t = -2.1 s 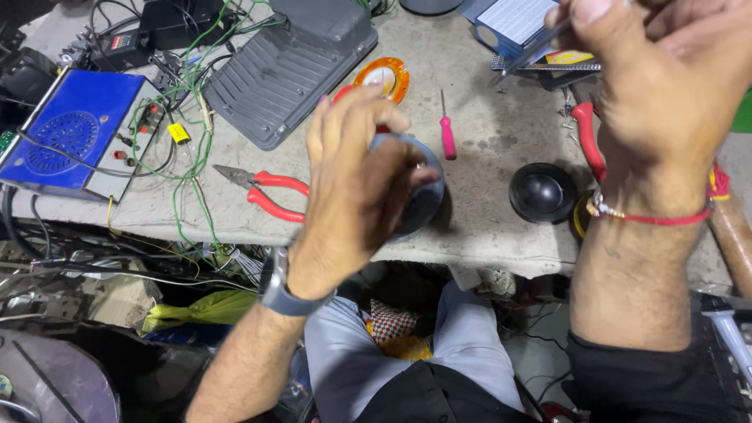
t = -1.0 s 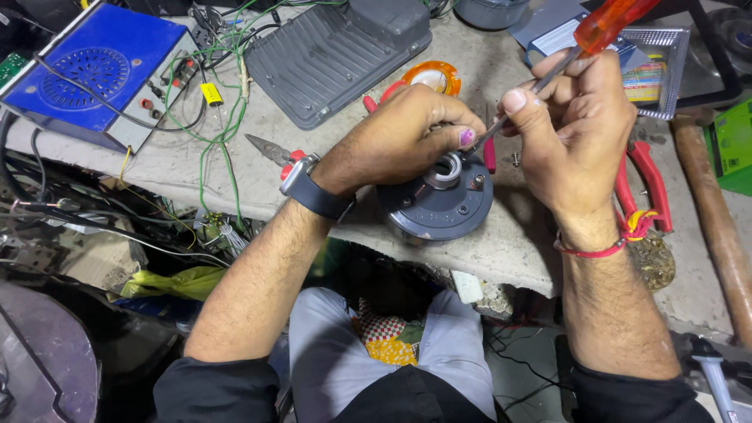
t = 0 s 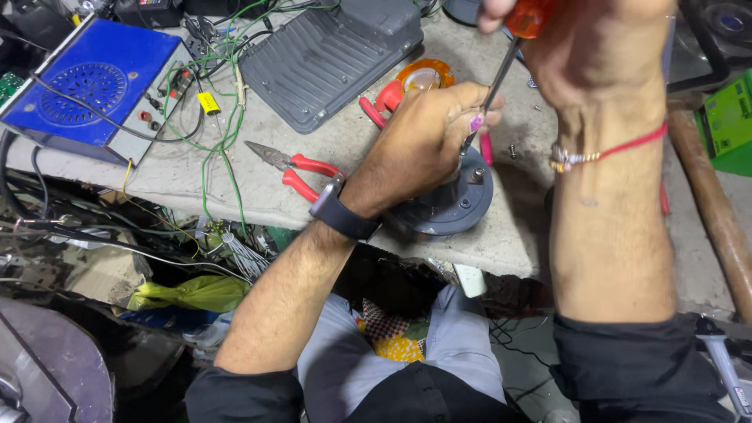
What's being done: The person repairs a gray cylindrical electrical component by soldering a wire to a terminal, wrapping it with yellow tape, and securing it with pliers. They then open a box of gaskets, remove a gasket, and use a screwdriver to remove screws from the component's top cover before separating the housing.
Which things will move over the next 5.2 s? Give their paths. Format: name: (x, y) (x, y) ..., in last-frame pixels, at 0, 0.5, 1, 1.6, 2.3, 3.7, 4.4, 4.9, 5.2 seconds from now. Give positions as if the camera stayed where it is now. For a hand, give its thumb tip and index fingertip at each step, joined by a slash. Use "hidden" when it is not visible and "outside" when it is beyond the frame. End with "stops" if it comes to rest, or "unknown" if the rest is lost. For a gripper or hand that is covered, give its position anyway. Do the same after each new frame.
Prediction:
red-handled screwdriver: (510, 56) (512, 47) (514, 63) (600, 57) (597, 30) (438, 42) (459, 44) (455, 50) (516, 56)
left hand: (488, 113)/(491, 102) (495, 133)/(476, 131) (485, 146)/(443, 149) (463, 138)/(467, 125) (473, 81)/(471, 81) (440, 114)/(441, 107) (442, 124)/(428, 124) (419, 156)/(424, 137) (407, 139)/(411, 131)
right hand: outside (491, 78)/(495, 47) (491, 90)/(494, 68) (647, 26)/(662, 27) (546, 42)/(572, 35) (418, 13)/outside (438, 69)/(451, 47) (426, 80)/(432, 36) (543, 42)/(554, 31)

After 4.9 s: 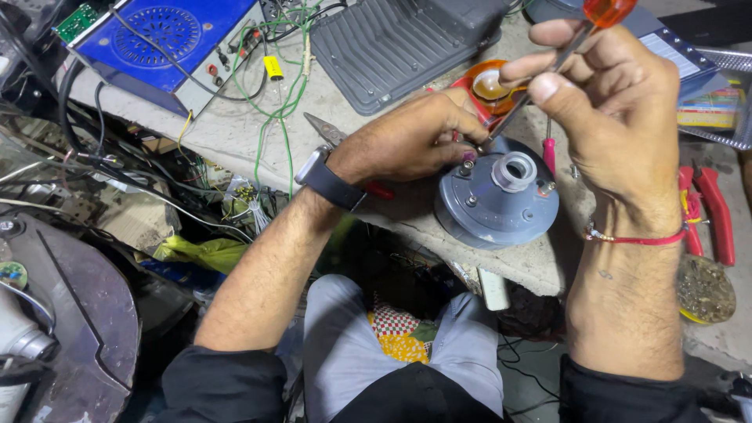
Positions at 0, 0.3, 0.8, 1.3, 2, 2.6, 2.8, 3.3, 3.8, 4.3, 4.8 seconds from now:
red-handled screwdriver: (566, 53) (622, 70) (704, 78) (554, 80) (568, 80) (554, 129) (550, 125) (554, 100) (541, 103) (659, 124) (619, 148)
left hand: (482, 158)/(491, 140) (473, 139)/(480, 131) (577, 152)/(572, 143) (489, 118)/(487, 123) (475, 191)/(481, 172) (491, 190)/(496, 169) (495, 179)/(503, 153) (516, 190)/(494, 157) (506, 181)/(486, 167) (475, 197)/(470, 183) (572, 136)/(571, 122)
right hand: (526, 80)/(541, 34) (656, 60)/(671, 51) outside (512, 113)/(538, 104) (523, 121)/(546, 111) (521, 107)/(541, 93) (543, 14)/outside (525, 131)/(540, 95) (510, 130)/(518, 116) (686, 108)/(678, 109) (619, 159)/(634, 151)

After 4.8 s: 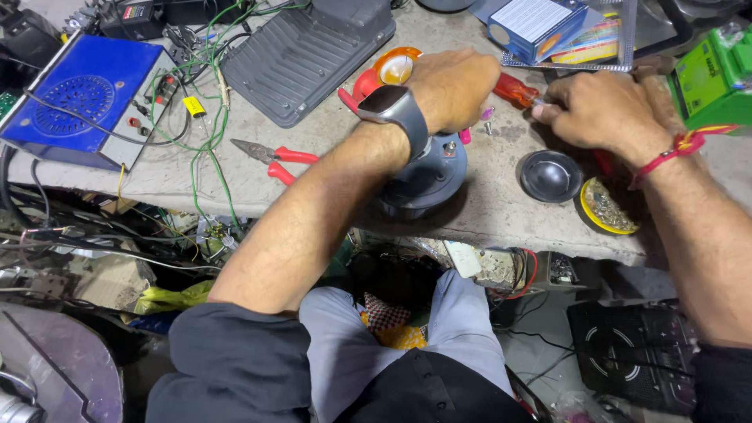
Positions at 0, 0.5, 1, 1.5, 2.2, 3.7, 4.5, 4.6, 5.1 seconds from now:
gray top cover with threaded neck: (429, 168) (406, 159) (501, 66) (518, 161) (517, 166) (479, 209) (479, 207) (477, 206) (490, 208)
gray cylindrical housing with magnet: (417, 207) (384, 191) (412, 163) (365, 157) stops
black dome diaphragm: (550, 176) (550, 176) (550, 176) hidden hidden (527, 234) (481, 206) (474, 204) (481, 205)
left hand: (479, 98)/(475, 86) (430, 208)/(330, 87) (441, 213)/(321, 98) (400, 204)/(293, 102) (452, 230)/(411, 177) (447, 230)/(441, 191) (453, 235)/(444, 196) (449, 231)/(441, 191) (442, 199)/(445, 158)
right hand: (532, 108)/(545, 97) (413, 164)/(407, 124) (552, 25)/(508, 21) (544, 120)/(516, 127) (565, 134)/(517, 122) (545, 222)/(544, 208) (501, 209)/(510, 198) (495, 221)/(499, 204) (538, 189)/(533, 165)

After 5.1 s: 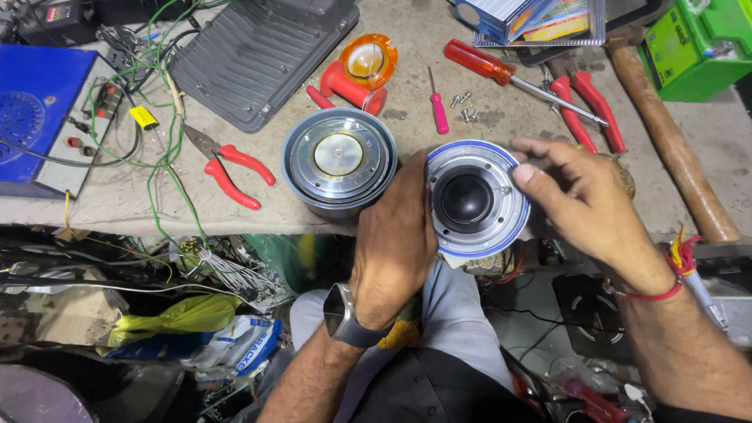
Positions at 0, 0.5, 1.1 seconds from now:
gray top cover with threaded neck: (475, 199) (476, 179) (472, 159)
black dome diaphragm: (465, 197) (473, 181) hidden
left hand: (425, 194)/(424, 151) (477, 170)/(469, 141) (475, 169)/(478, 154)
right hand: (521, 174)/(514, 149) (518, 170)/(499, 145) (502, 171)/(514, 138)

